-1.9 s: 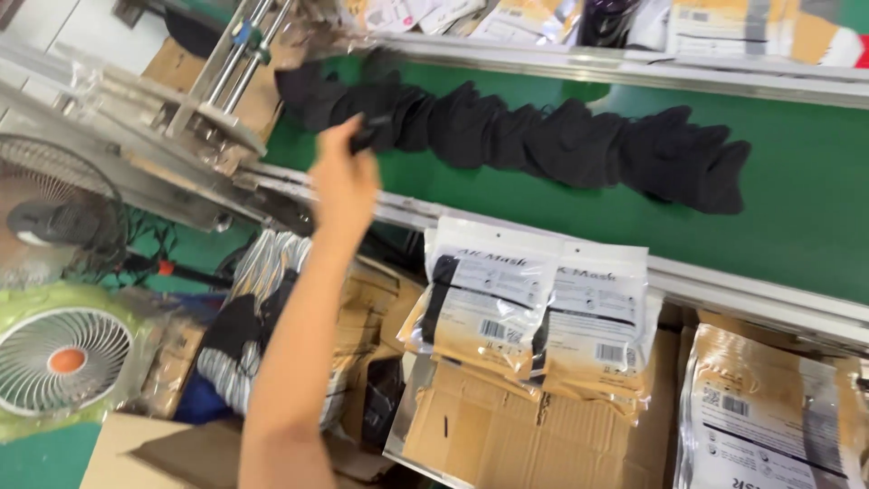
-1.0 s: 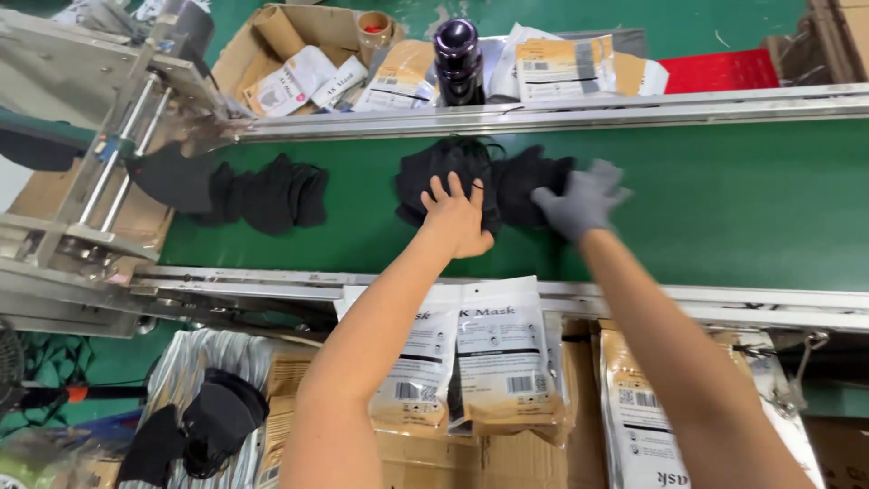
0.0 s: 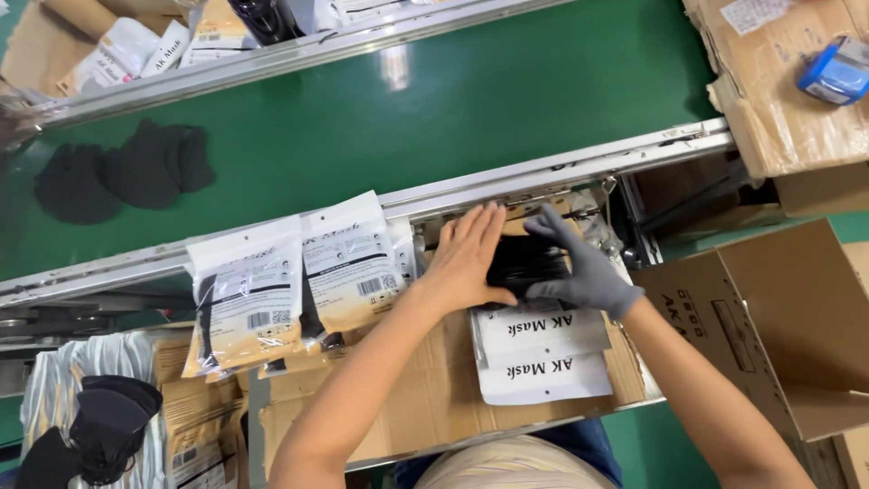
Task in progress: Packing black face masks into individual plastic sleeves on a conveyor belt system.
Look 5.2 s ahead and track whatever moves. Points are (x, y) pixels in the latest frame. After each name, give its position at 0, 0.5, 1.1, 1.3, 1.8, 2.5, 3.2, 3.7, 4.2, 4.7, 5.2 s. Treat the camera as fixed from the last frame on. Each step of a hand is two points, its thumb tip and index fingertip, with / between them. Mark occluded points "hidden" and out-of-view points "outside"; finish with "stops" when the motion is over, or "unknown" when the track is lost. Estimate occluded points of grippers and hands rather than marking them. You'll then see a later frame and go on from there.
bunch of black face masks: (524, 264) (520, 270) (559, 265) (595, 242) (584, 326) (615, 288) hidden hidden hidden hidden hidden
AK Mask plastic sleeve: (532, 302) (532, 302) (532, 302) (546, 291) (514, 278) (516, 325) hidden hidden (491, 432) (534, 235) (405, 250)
stack of filled mask packets: (299, 288) (299, 288) (299, 288) (299, 288) (299, 288) (299, 288) (299, 288) (299, 288) (299, 288) (299, 288) (357, 278)
left hand: (521, 300)/(501, 202) (509, 294)/(512, 202) (555, 337)/(550, 321) (553, 338)/(566, 316) (563, 295)/(565, 286) (609, 383)/(585, 329) outside (539, 349)/(539, 332) (479, 362)/(477, 364) (295, 238)/(240, 221) (321, 271)/(304, 268)
right hand: (536, 287)/(549, 204) (524, 298)/(520, 240) (563, 299)/(544, 253) (607, 280)/(591, 230) (589, 325)/(581, 317) (590, 345)/(585, 319) unknown

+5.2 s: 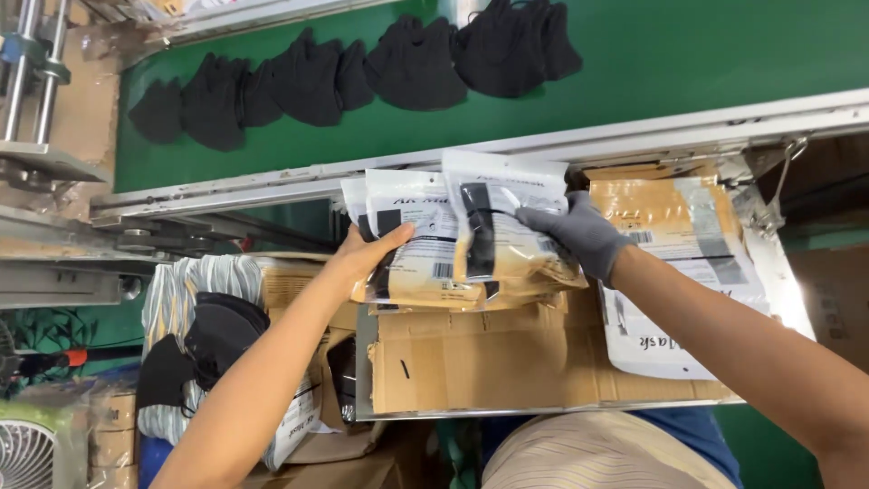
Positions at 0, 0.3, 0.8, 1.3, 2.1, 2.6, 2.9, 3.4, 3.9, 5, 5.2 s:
AK Mask plastic sleeve: (513, 221) (501, 215) (476, 217) (860, 155) outside outside outside hidden hidden hidden hidden
stack of filled mask packets: (448, 244) (449, 242) (418, 253) outside outside (852, 326) (863, 321) (835, 321) (814, 333) hidden hidden
bunch of black face masks: (367, 75) (367, 75) (367, 75) (367, 75) (367, 75) (367, 75) (367, 75) (367, 75) (367, 75) (367, 75) (691, 95)
left hand: (408, 232)/(382, 224) (405, 229)/(368, 223) (375, 263)/(364, 232) outside outside (831, 299)/(791, 271) (855, 297)/(821, 283) (860, 348)/(853, 310) (846, 370)/(818, 329) (650, 88)/(644, 66) (533, 95)/(520, 60)
right hand: (518, 214)/(535, 207) (517, 207)/(535, 203) (505, 228)/(531, 199) outside outside (865, 346)/outside outside (865, 316)/outside (828, 327)/(847, 300) outside outside

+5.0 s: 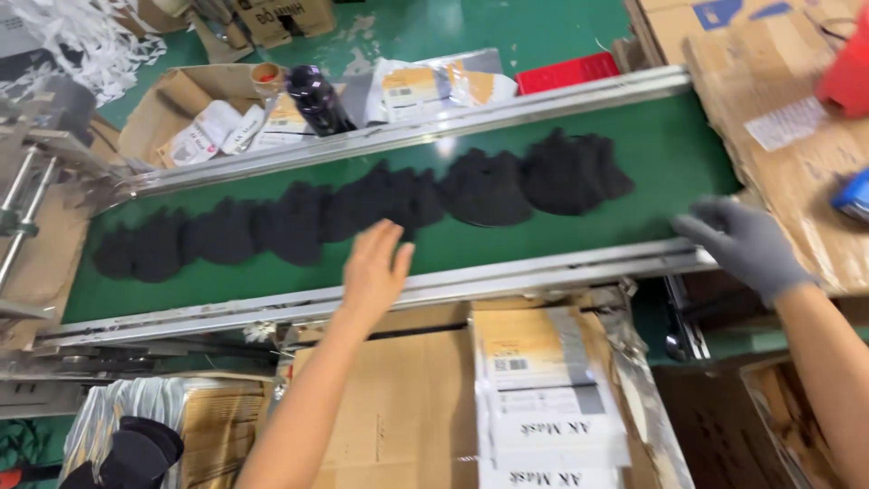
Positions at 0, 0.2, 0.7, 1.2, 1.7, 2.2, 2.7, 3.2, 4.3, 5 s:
bunch of black face masks: (482, 187) (503, 213) (493, 184) (464, 196) (467, 287) (511, 382) (508, 364) (544, 362) (599, 430) outside
AK Mask plastic sleeve: (543, 380) (543, 380) (543, 380) (543, 380) (543, 380) (543, 380) (543, 380) (543, 380) (486, 392) outside
left hand: (407, 247)/(397, 229) (318, 257)/(295, 230) (335, 223)/(327, 203) (455, 222)/(449, 190) (480, 358)/(456, 278) (511, 437)/(476, 329) (494, 381)/(481, 301) (513, 377)/(468, 318) (557, 416)/(562, 385) outside
right hand: (682, 226)/(694, 212) (677, 193)/(727, 199) (691, 115)/(707, 93) (515, 199)/(527, 165) (507, 332)/(532, 250) (540, 428)/(557, 317) (519, 421)/(511, 341) (537, 408)/(529, 347) (582, 438)/(575, 410) outside

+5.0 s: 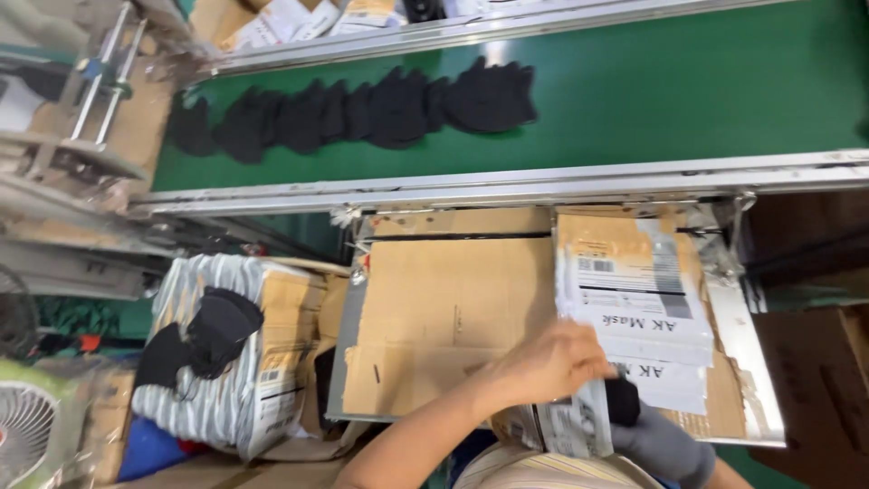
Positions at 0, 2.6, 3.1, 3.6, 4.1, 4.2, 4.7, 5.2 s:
AK Mask plastic sleeve: (563, 414) (390, 253) stops
bunch of black face masks: (353, 111) (494, 69) (522, 59) (536, 74) (606, 81) (582, 113) (617, 218) (612, 230)
left hand: (607, 360)/(607, 332) (372, 128)/(360, 96) (452, 118)/(446, 80) (541, 137)/(528, 84) (562, 156)/(560, 91) (564, 167)/(558, 133) (597, 293)/(590, 183) (573, 265)/(591, 187)
right hand: (599, 428)/(581, 405) (756, 162)/(755, 169) (717, 134)/(736, 136) (573, 101)/(604, 81) (585, 149)/(629, 103) (560, 206)/(616, 127) (588, 276)/(622, 189) (590, 273)/(585, 234)

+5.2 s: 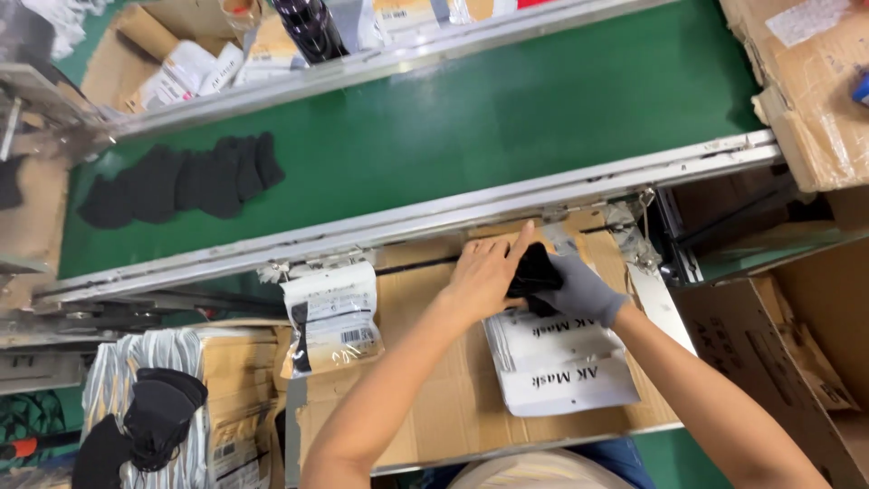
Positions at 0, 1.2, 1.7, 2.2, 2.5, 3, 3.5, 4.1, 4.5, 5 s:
bunch of black face masks: (535, 276) (585, 312) (583, 302) hidden hidden hidden hidden hidden hidden hidden
AK Mask plastic sleeve: (554, 319) (497, 283) (534, 318) (474, 399) (524, 404) (433, 315) (435, 275) (435, 275) (435, 275) (431, 305)
left hand: (517, 296)/(519, 219) (545, 300)/(546, 281) (585, 359)/(577, 321) (560, 406)/(554, 405) (546, 345)/(536, 339) (404, 267)/(376, 241) outside (465, 193)/(454, 104) (461, 148)/(392, 53) (446, 361)/(430, 304)
right hand: (534, 300)/(522, 262) (574, 327)/(565, 315) (572, 343)/(566, 327) (504, 395)/(497, 375) (551, 375)/(550, 341) (535, 327)/(541, 326) outside (522, 177)/(511, 128) outside (571, 186)/(598, 146)

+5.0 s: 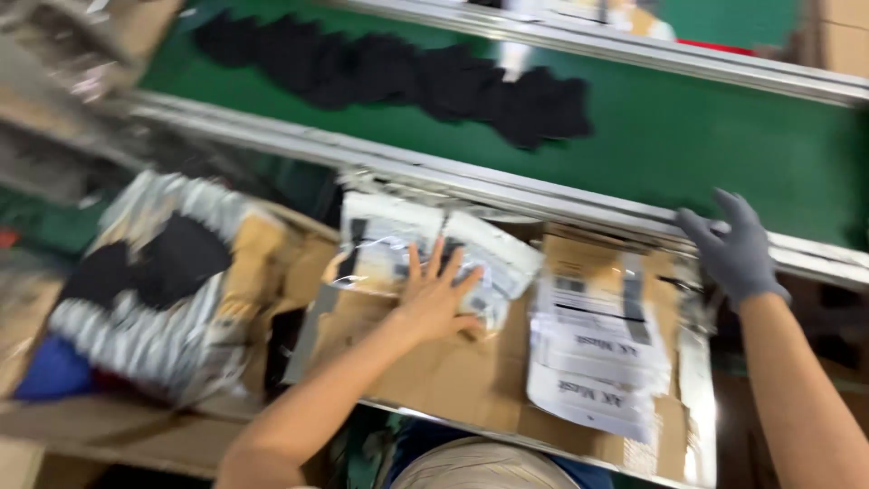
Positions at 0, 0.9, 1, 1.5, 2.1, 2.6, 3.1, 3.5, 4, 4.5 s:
AK Mask plastic sleeve: (482, 272) (450, 271) stops
bunch of black face masks: (401, 75) (401, 75) (401, 75) (401, 75) (401, 75) (401, 75) (540, 110) (536, 100) (551, 96) (599, 108)
left hand: (471, 330)/(478, 271) (482, 323)/(454, 259) (475, 314)/(438, 259) (383, 214)/(354, 183) (366, 134)/(353, 78) (366, 104)/(371, 75) (353, 113)/(365, 72) (387, 146)/(396, 110) (467, 152)/(472, 107) (558, 163)/(573, 118)
right hand: (676, 217)/(713, 192) (684, 218)/(722, 205) (684, 217)/(722, 204) (709, 221)/(711, 234) (720, 233)/(714, 242) (713, 240)/(733, 238) (708, 234)/(734, 235) (705, 230)/(730, 231) (599, 144)/(654, 142) (601, 154)/(625, 140)

